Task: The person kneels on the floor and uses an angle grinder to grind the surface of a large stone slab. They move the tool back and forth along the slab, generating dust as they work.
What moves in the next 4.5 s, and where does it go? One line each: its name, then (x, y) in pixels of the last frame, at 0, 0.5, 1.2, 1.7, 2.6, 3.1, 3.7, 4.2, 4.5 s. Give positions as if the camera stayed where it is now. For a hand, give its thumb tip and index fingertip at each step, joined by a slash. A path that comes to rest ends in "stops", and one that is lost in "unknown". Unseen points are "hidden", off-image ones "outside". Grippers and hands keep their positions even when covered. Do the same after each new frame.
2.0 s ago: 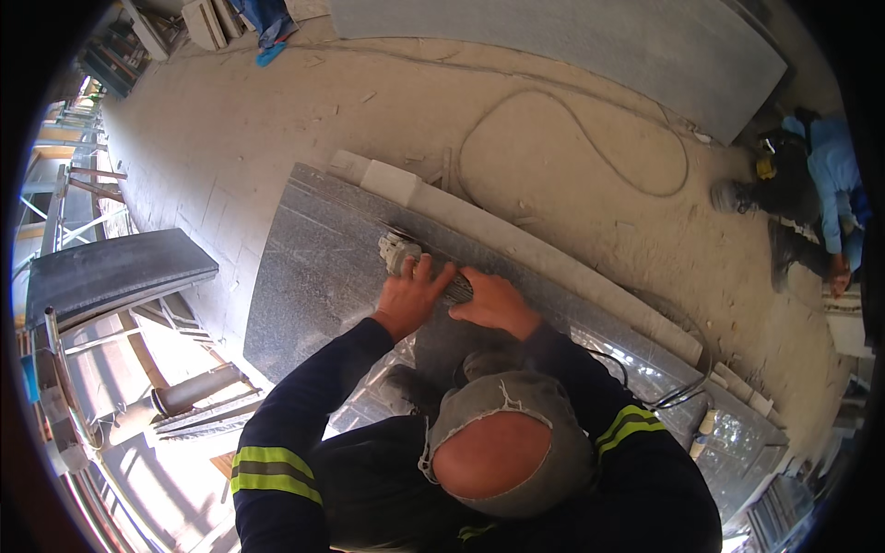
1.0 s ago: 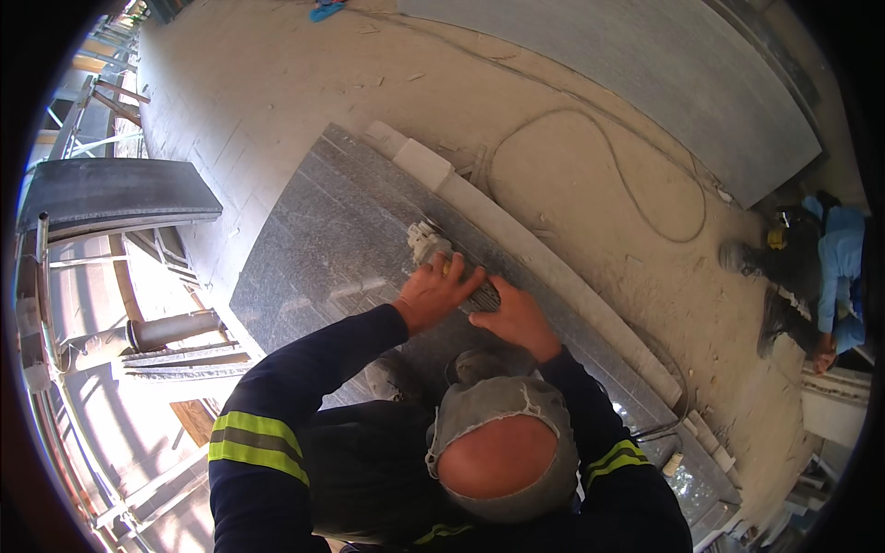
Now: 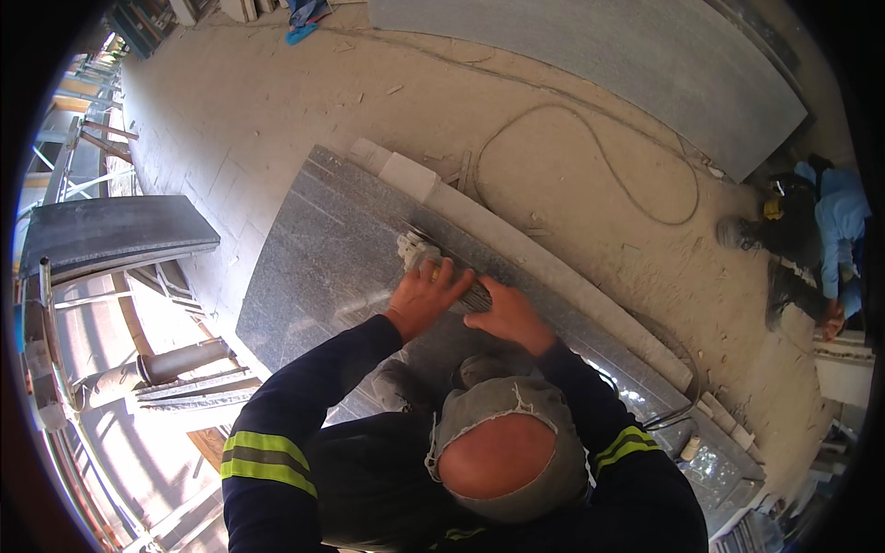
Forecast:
gray angle grinder: (442, 271) (450, 279) (443, 273) (443, 273) (453, 282) (441, 274) (451, 279) (456, 284) (450, 280)
left hand: (442, 292)/(472, 270) (450, 297)/(478, 277) (439, 297)/(468, 273) (427, 296)/(452, 273) (439, 304)/(465, 283) (428, 294)/(453, 274) (436, 300)/(463, 282) stops
right hand: (469, 320)/(479, 280) (475, 327)/(486, 285) (470, 322)/(481, 282) (469, 322)/(479, 281) (480, 332)/(491, 289) (468, 321)/(480, 281) (480, 330)/(488, 288) (484, 335)/(493, 296) (478, 330)/(489, 289)

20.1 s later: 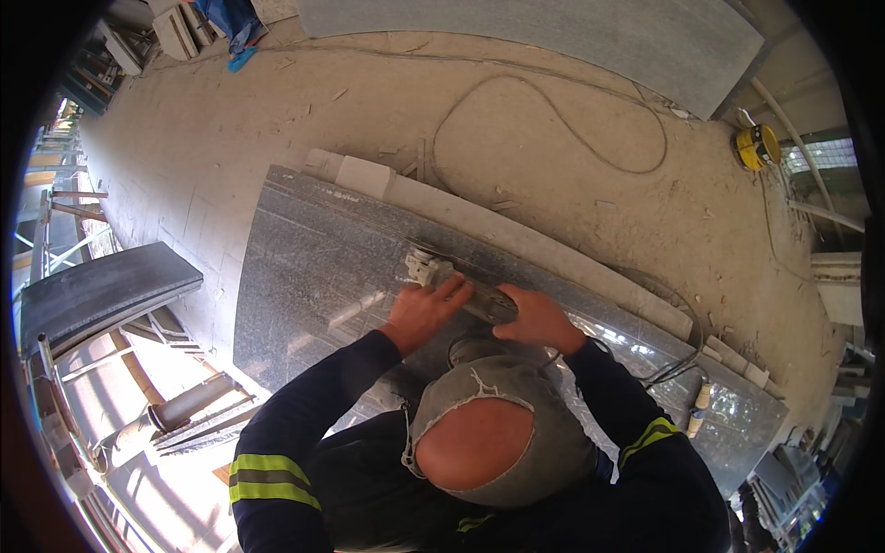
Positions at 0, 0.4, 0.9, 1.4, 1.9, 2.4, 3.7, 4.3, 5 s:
left hand: (445, 308)/(467, 287) (451, 312)/(474, 289) (438, 302)/(458, 281) (430, 298)/(451, 278) (444, 307)/(466, 285) (449, 311)/(472, 288) (434, 298)/(453, 279) (444, 305)/(466, 285) (441, 303)/(464, 284)

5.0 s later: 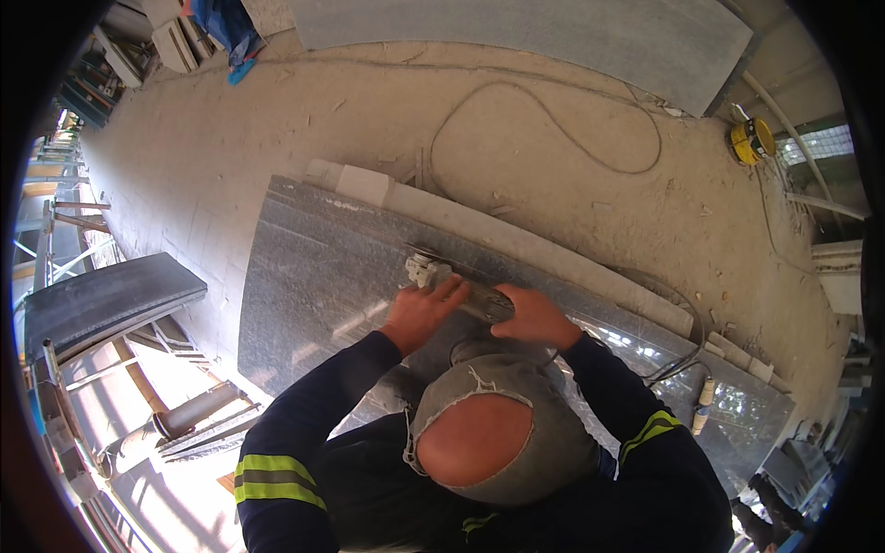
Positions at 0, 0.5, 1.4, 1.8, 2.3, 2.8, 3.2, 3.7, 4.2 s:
gray angle grinder: (459, 288) (453, 283) (467, 292) (473, 295) (478, 298) (470, 293) (457, 286) (476, 295) (462, 288)
left hand: (441, 307)/(464, 287) (437, 304)/(458, 283) (453, 312)/(472, 292) (455, 315)/(478, 293) (463, 318)/(486, 297) (456, 313)/(475, 293) (440, 303)/(461, 284) (460, 315)/(481, 294) (446, 307)/(466, 287)
right hand: (497, 334)/(494, 291) (492, 327)/(492, 290) (507, 336)/(504, 296) (510, 339)/(510, 299) (517, 343)/(516, 301) (509, 337)/(506, 299) (495, 328)/(494, 290) (515, 339)/(514, 299) (500, 331)/(499, 293)

